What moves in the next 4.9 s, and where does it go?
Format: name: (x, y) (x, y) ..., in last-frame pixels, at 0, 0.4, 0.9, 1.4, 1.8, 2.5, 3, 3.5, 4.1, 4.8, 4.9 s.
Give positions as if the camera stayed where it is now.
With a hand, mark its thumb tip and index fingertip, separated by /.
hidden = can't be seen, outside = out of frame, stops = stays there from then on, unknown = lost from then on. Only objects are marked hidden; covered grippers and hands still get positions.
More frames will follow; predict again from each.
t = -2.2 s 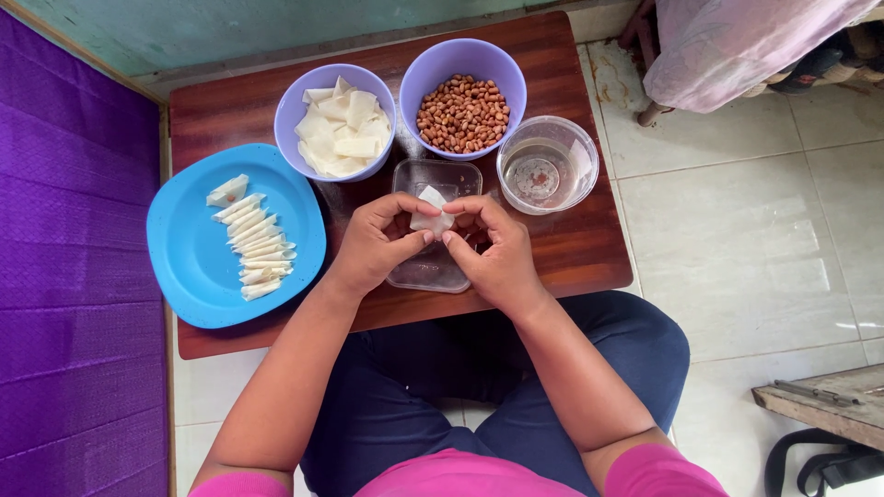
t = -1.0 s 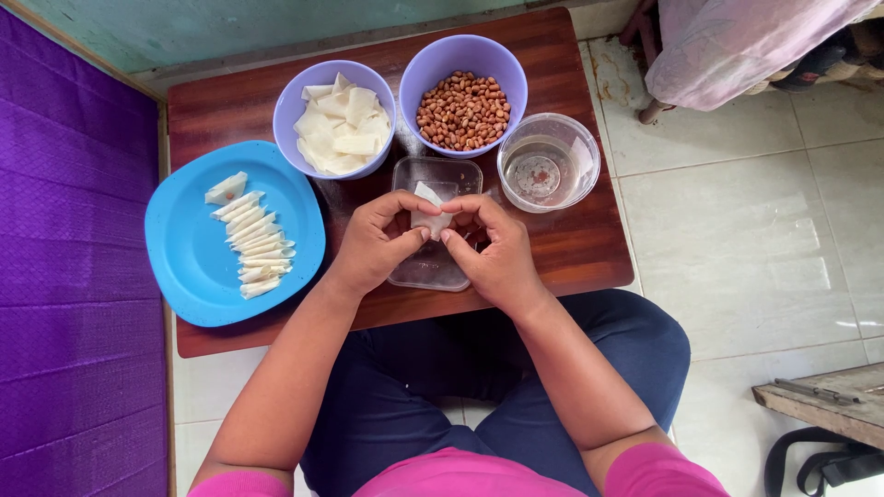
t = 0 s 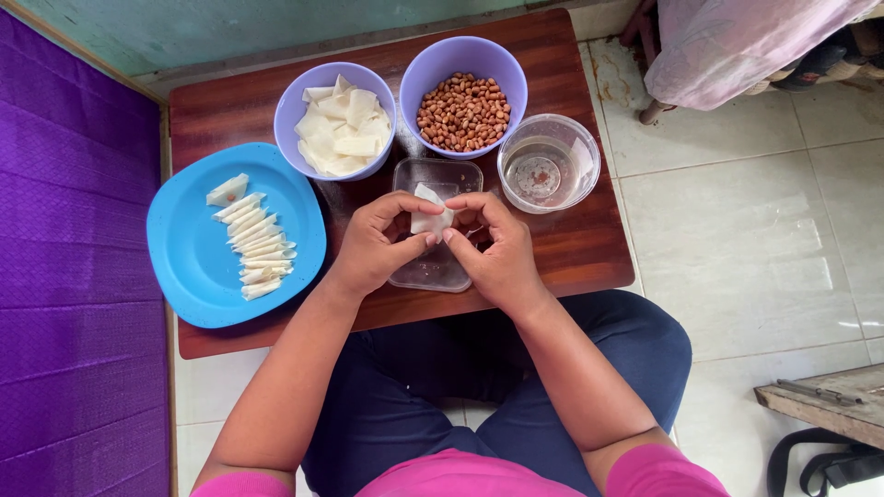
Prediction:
small white square pastry wrapper: (431, 215) (437, 218) (437, 218) (436, 220) (433, 226) (429, 242) stops
left hand: (442, 242)/(442, 214) (439, 236)/(434, 211) (438, 234)/(425, 189) (427, 229)/(421, 203) (426, 236)/(417, 204) (422, 247)/(414, 205) (428, 245)/(420, 225) (423, 236)/(418, 233) (426, 235)/(420, 235) (430, 243)/(423, 232) (429, 245)/(423, 232)
right hand: (447, 232)/(449, 207) (445, 232)/(459, 191) (453, 229)/(454, 203) (448, 226)/(456, 200) (441, 238)/(455, 201) (434, 254)/(444, 206) (435, 248)/(436, 235) (439, 241)/(440, 228) stops

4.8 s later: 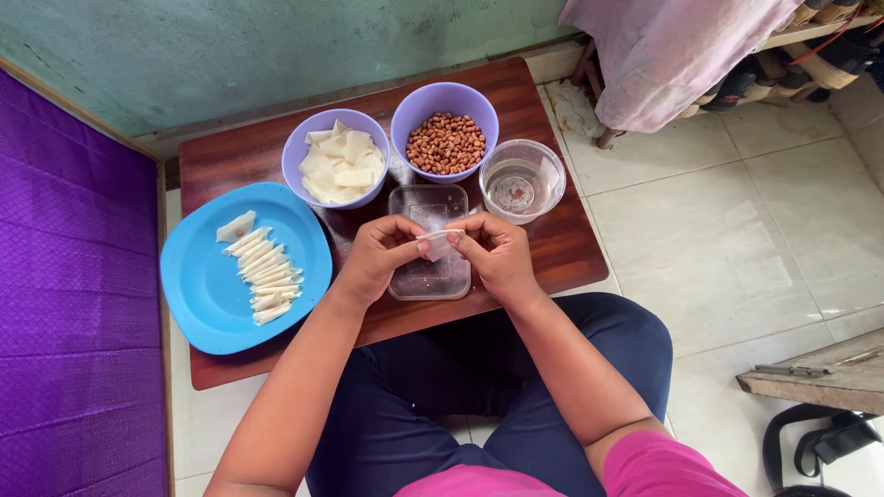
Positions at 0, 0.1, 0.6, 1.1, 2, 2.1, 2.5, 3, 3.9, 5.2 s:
left hand: (435, 246)/(428, 238) (435, 247)/(428, 238) (433, 248)/(424, 241) (430, 247)/(422, 243) (423, 243)/(417, 237) (421, 241)/(416, 235) (410, 232)/(418, 227) (422, 243)/(417, 228) (422, 246)/(426, 227) (430, 251)/(417, 207)
right hand: (447, 235)/(446, 228) (446, 236)/(445, 229) (443, 237)/(444, 229) (442, 238)/(443, 231) (446, 237)/(445, 228) (445, 236)/(444, 228) (451, 237)/(446, 226) (448, 239)/(445, 222) (444, 243)/(450, 201) (432, 249)/(446, 195)

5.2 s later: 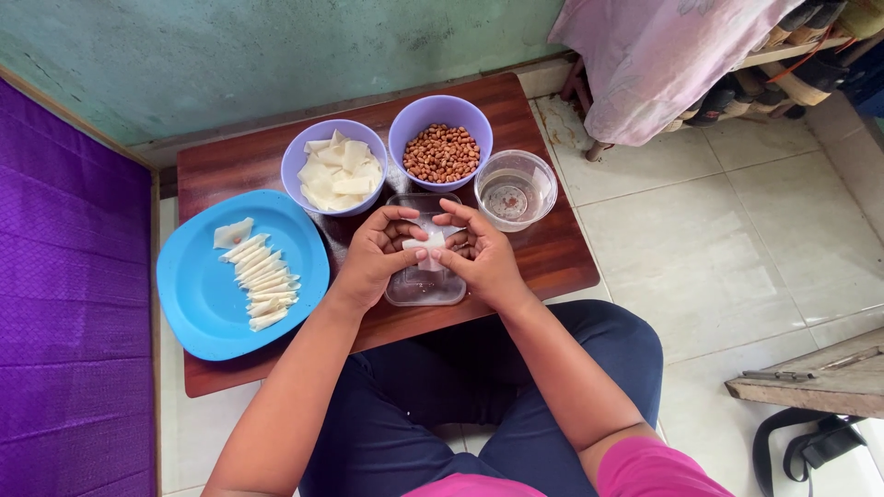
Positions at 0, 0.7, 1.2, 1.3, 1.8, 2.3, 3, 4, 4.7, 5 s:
left hand: (427, 255)/(414, 213) (429, 257)/(416, 199) (435, 252)/(431, 252) (435, 252)/(427, 253) (434, 256)/(426, 258) (434, 257)/(425, 260) (432, 257)/(428, 251) (432, 257)/(416, 269) stops
right hand: (429, 253)/(443, 201) (439, 248)/(445, 218) (436, 253)/(444, 220) (432, 252)/(443, 212) (437, 249)/(446, 208) (435, 245)/(434, 247) (430, 248)/(441, 260) (439, 243)/(451, 271) stops

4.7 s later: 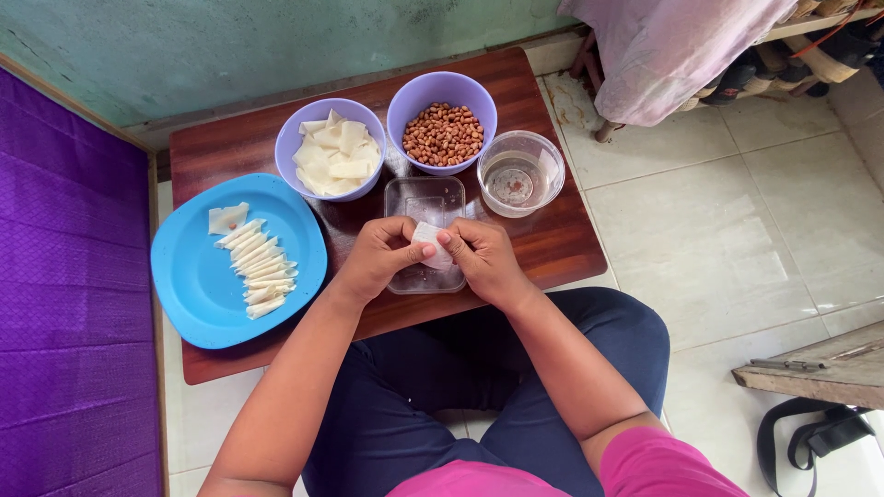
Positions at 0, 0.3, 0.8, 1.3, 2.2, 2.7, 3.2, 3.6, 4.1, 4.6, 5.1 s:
left hand: (435, 253)/(415, 258) (436, 250)/(419, 253) (432, 241)/(424, 245) stops

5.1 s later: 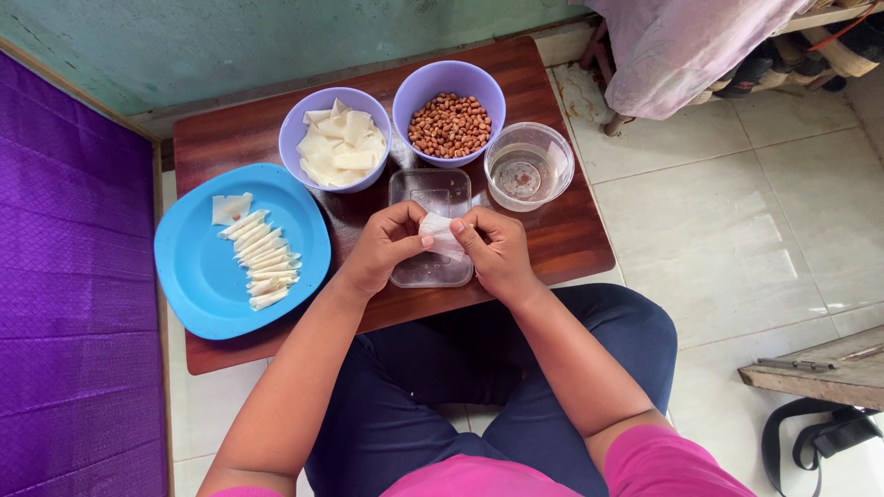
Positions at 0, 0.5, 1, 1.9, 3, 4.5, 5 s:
small white square pastry wrapper: (441, 235) (439, 233) (441, 235) (440, 235) (442, 239) (425, 246) (423, 248)
left hand: (435, 239)/(426, 234) (435, 241)/(426, 233) (436, 240)/(427, 235) (437, 239)/(426, 236) (436, 235)/(428, 239) (411, 212)/(415, 213) (409, 231)/(417, 213)
right hand: (449, 222)/(460, 251) (448, 222)/(458, 252) (448, 222)/(459, 251) (449, 222)/(460, 252) (451, 223)/(460, 252) (442, 232)/(437, 215) (433, 241)/(427, 219)

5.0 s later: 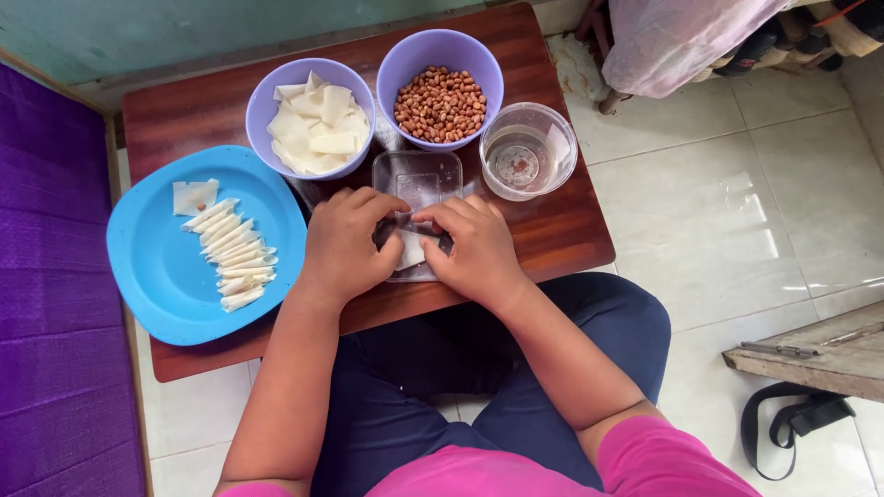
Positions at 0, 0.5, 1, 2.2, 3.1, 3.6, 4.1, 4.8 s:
small white square pastry wrapper: (410, 247) (422, 234) (421, 225) (420, 232) stops
left hand: (396, 234)/(405, 214) (400, 225)/(400, 211) (405, 228)/(404, 210) (387, 243)/(407, 234) (381, 225)/(387, 227) (400, 126)/(402, 129) (406, 111)/(410, 115) (420, 122)/(418, 123)
right hand: (422, 244)/(415, 221) (428, 222)/(416, 206) (430, 233)/(415, 204) (422, 251)/(421, 233) (427, 243)/(419, 252) (461, 118)/(460, 120) (452, 123)/(455, 118) (441, 115)/(447, 114)

